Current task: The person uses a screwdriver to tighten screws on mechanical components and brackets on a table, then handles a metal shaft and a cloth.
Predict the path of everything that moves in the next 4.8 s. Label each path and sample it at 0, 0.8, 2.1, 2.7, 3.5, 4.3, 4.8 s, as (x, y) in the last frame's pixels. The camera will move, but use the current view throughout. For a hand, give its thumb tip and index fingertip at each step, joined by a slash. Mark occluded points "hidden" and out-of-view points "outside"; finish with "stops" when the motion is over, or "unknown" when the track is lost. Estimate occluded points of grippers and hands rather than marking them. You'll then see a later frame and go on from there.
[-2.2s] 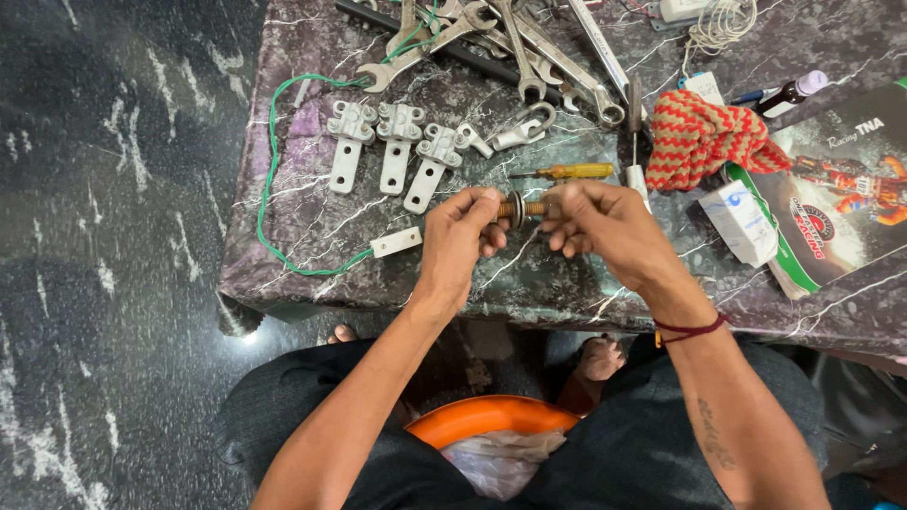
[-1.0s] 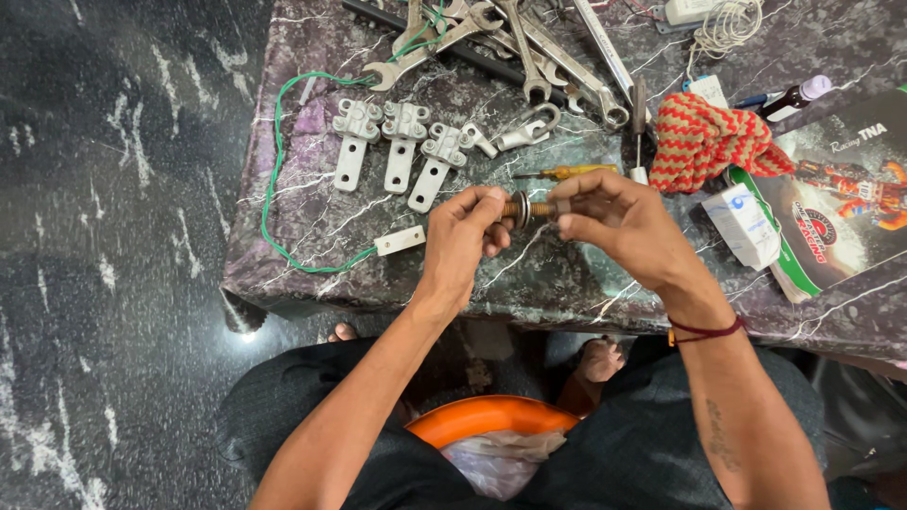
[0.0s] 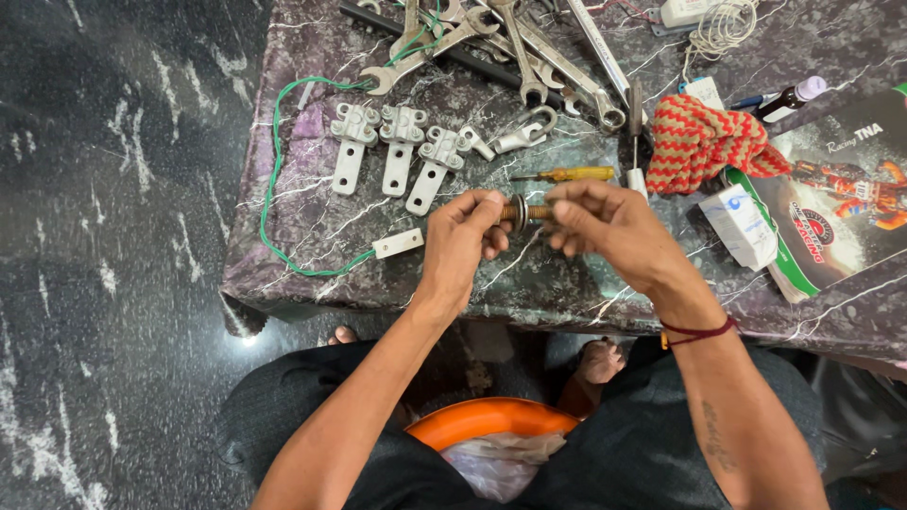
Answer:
rusty hex bolt: (527, 213) (527, 212) (538, 221) (470, 187) (524, 206) hidden hidden
stack of metal washers: (519, 214) (520, 213) (535, 220) (536, 231) (537, 245) stops
red and beige knitted cloth: (704, 146) (704, 146) (704, 146) (704, 146) (893, 76) (552, 201) (553, 253)
left hand: (494, 198)/(508, 207) (495, 198)/(509, 207) (514, 205)/(524, 215) (427, 158)/(467, 171) (508, 194)/(517, 172) (533, 226)/(534, 201) (543, 231)/(533, 186)
right hand: (561, 212)/(550, 201) (561, 220)/(557, 180) (536, 243)/(535, 187) (530, 275)/(527, 231) (841, 152)/(877, 127) (545, 236)/(569, 177) (542, 241)/(557, 211)

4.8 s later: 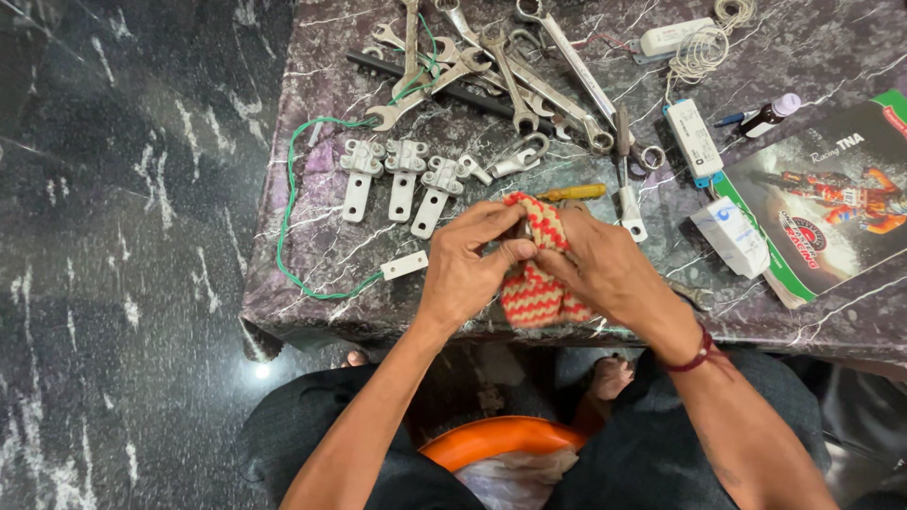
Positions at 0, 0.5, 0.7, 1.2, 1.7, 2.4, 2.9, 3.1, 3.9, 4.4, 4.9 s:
rusty hex bolt: hidden (532, 248) (530, 234) hidden hidden (491, 193) (540, 208) (532, 202) (539, 215) (529, 230) (522, 211)
red and beige knitted cloth: (540, 269) (607, 298) (589, 309) (538, 243) (530, 236) (613, 160) (564, 189) (553, 182) (658, 174) (597, 186) (600, 185)
left hand: (532, 249)/(520, 209) (515, 253)/(548, 228) (516, 242)/(541, 215) (518, 234)/(515, 224) (496, 214)/(511, 251) (448, 192)/(474, 231) (529, 235)/(520, 215) (535, 245)/(518, 219) (531, 250)/(517, 226) (528, 254)/(517, 222) (516, 234)/(507, 210)
right hand: (532, 259)/(545, 230) (576, 241)/(544, 251) (548, 241)/(523, 254) (561, 259)/(541, 219) (558, 246)/(534, 227) (674, 157)/(664, 144) (583, 229)/(565, 173) (562, 230)/(547, 188) (652, 173)/(637, 167) (555, 193)/(561, 180) (584, 198)/(586, 167)

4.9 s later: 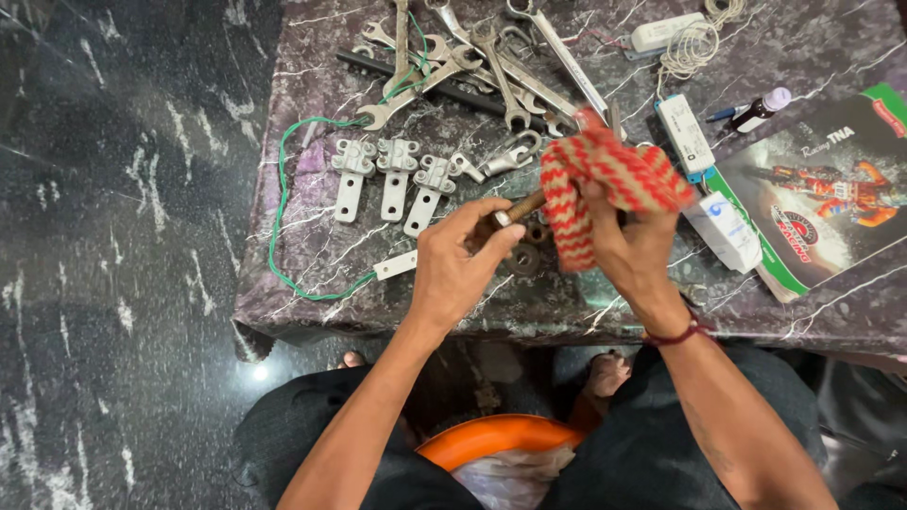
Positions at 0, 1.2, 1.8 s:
rusty hex bolt: (523, 207) (526, 236) hidden
red and beige knitted cloth: (602, 181) (565, 281) (536, 234)
left hand: (517, 230)/(508, 206) (498, 242)/(531, 216) (513, 228)/(497, 231)
right hand: (586, 195)/(588, 163) (549, 225)/(529, 230) (525, 232)/(545, 266)

